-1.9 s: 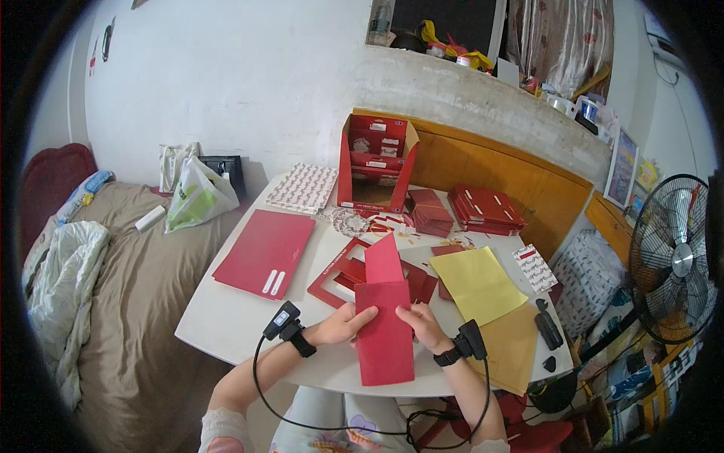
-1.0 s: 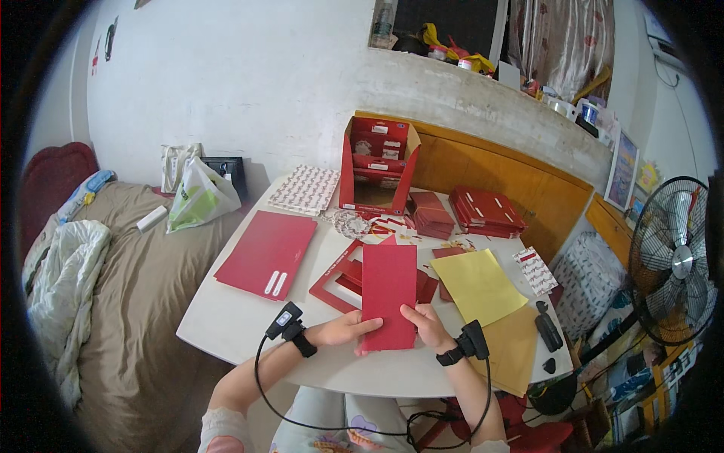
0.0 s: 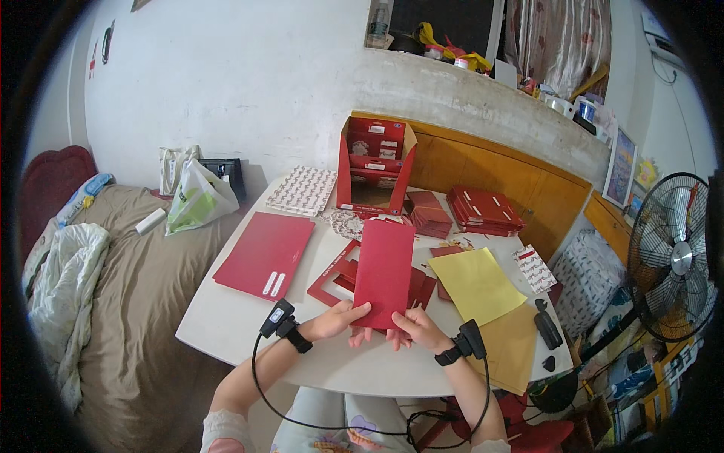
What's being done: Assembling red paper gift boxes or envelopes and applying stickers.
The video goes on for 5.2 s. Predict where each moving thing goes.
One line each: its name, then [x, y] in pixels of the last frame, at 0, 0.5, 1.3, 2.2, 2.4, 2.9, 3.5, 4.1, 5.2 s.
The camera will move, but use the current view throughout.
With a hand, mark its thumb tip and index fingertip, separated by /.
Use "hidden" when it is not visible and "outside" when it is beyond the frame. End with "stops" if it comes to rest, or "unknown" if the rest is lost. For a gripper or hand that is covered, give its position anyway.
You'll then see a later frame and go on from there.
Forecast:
stack of red envelopes: [384, 274] [364, 280] [344, 285] [351, 290] [359, 291] [355, 286] stops
bright pink-red envelope: [386, 264] [388, 266] [385, 272] [392, 259] [398, 247] [350, 282] stops
yellow backing sheet: [477, 285] [477, 285] [477, 285] [477, 285] [477, 285] [477, 285] [477, 285] [479, 280] [491, 278]
left hand: [368, 301]/[368, 335] [358, 290]/[346, 272] [344, 282]/[337, 265] [341, 283]/[342, 266] [346, 280]/[353, 270] [342, 270]/[354, 270] [343, 273]/[346, 272] stops
right hand: [395, 314]/[390, 335] [379, 327]/[383, 314] [391, 310]/[400, 289] [420, 287]/[421, 283] [422, 286]/[423, 282] [382, 325]/[375, 308] [411, 298]/[414, 287] [455, 310]/[469, 284] [463, 293]/[468, 293]

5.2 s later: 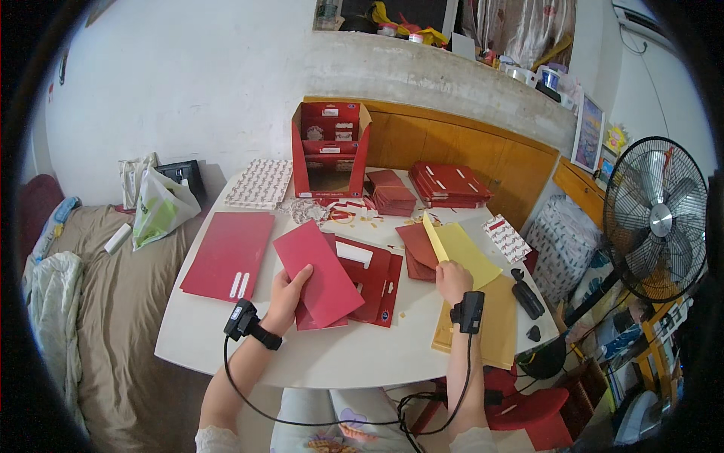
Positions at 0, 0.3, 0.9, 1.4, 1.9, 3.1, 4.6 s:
stack of red envelopes: [319, 275] [319, 276] [318, 275] [318, 275] [319, 274] [315, 274] [344, 306]
bright pink-red envelope: [319, 273] [319, 273] [318, 273] [318, 273] [319, 272] [307, 272] [345, 315]
dark red envelope: [416, 245] [416, 245] [416, 245] [416, 245] [414, 244] [340, 251] hidden
left hand: [308, 266]/[312, 264] [308, 267]/[312, 264] [307, 266]/[311, 265] [307, 266]/[311, 265] [308, 265]/[311, 265] [291, 262]/[307, 258] [337, 306]/[310, 266]
right hand: [435, 271]/[440, 270] [433, 274]/[438, 269] [436, 275]/[436, 271] [432, 275]/[435, 272] [433, 272]/[434, 268] [375, 296]/[373, 294] [353, 316]/[363, 282]

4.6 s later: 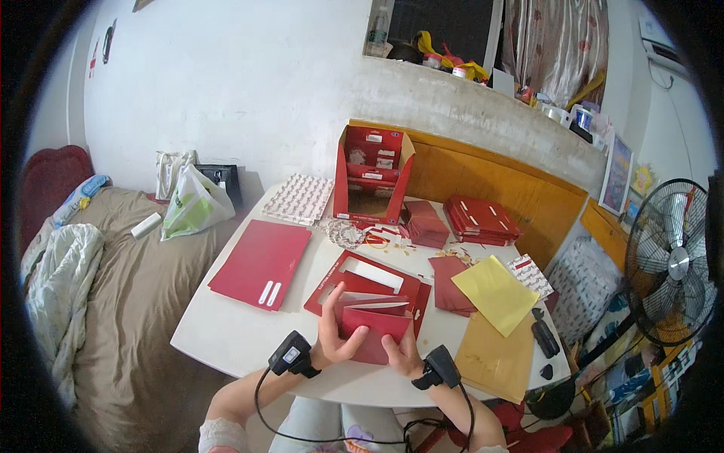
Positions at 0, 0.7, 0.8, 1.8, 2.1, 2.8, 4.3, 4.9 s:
gold sticker sheet: [496, 357] [496, 357] [496, 357] [496, 357] [496, 357] [488, 352] [477, 362] [473, 360]
left hand: [367, 326]/[347, 284] [366, 320]/[359, 298] [365, 318]/[358, 296] [367, 314]/[372, 311] [365, 316]/[369, 315] stops
right hand: [380, 336]/[394, 306] [381, 332]/[387, 308] [381, 331]/[387, 308] [387, 320]/[385, 313] [446, 308]/[446, 308] [502, 322]/[505, 320] [486, 331]/[493, 321] [481, 325]/[484, 326]

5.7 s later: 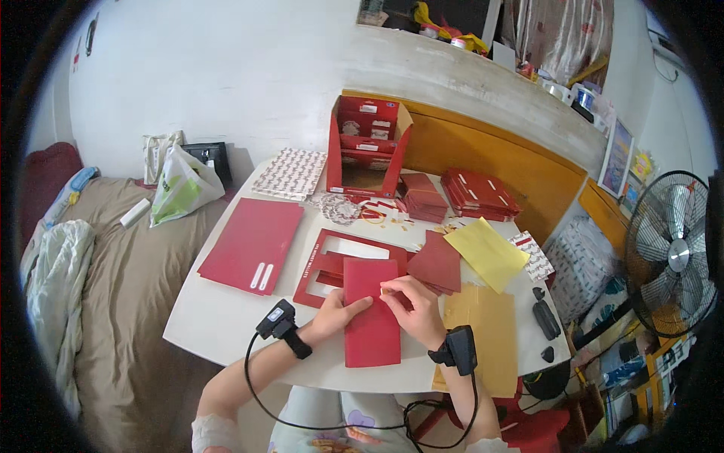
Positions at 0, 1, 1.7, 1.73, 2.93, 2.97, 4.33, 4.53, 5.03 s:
small gold sticker: [382, 291] [380, 296] [377, 296] [377, 296] [366, 290] [365, 289] hidden hidden hidden
left hand: [368, 299]/[372, 295] [374, 312]/[379, 308] [374, 311]/[379, 307] [374, 311]/[379, 307] [360, 291]/[367, 292] stops
right hand: [385, 297]/[387, 286] [384, 306]/[382, 298] [381, 306]/[382, 298] [381, 306]/[382, 298] [395, 296]/[404, 283] [393, 297]/[401, 284] [439, 297]/[437, 291] [485, 307]/[489, 300] [479, 306]/[482, 302]

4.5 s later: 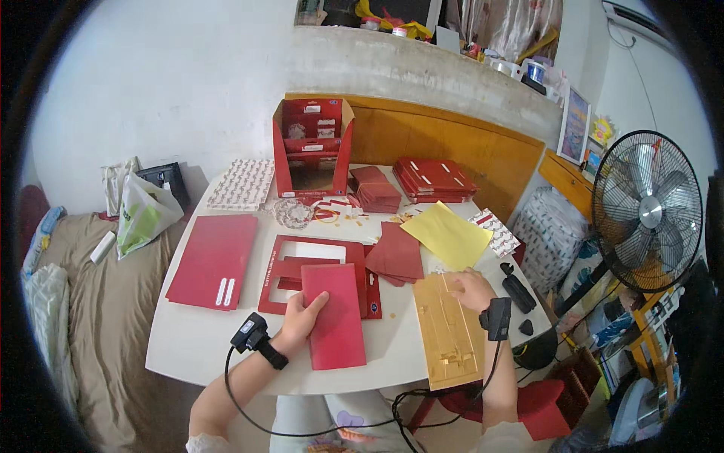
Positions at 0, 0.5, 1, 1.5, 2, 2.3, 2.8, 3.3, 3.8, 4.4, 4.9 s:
right hand: [454, 291]/[456, 283] [448, 291]/[450, 285] [453, 288]/[451, 284] [449, 289]/[451, 287] [447, 285]/[447, 285] [448, 290]/[448, 288] [448, 287]/[449, 287] [446, 286]/[448, 287] [448, 292]/[449, 289] [354, 298]/[352, 288] [349, 299]/[345, 288]

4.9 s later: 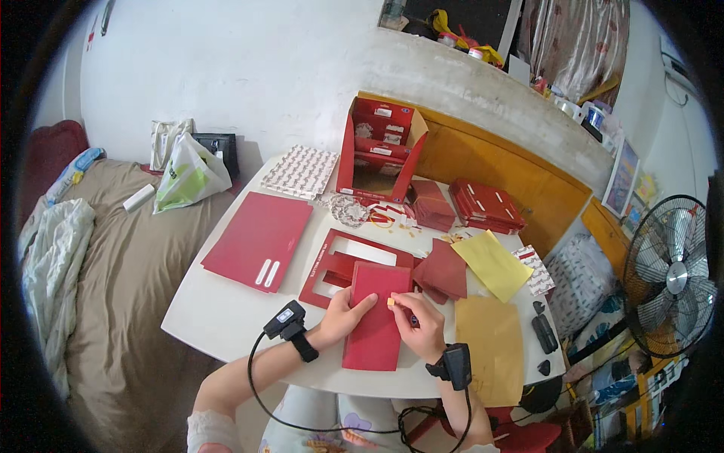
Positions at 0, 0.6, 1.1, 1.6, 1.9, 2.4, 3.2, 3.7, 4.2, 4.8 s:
right hand: [397, 306]/[397, 295] [390, 308]/[393, 300] [386, 307]/[390, 299] [386, 307]/[389, 299] [386, 308]/[389, 300] [386, 308]/[388, 302] [386, 309]/[382, 296] [381, 298]/[378, 288] [376, 295]/[378, 289] [385, 295]/[386, 291]

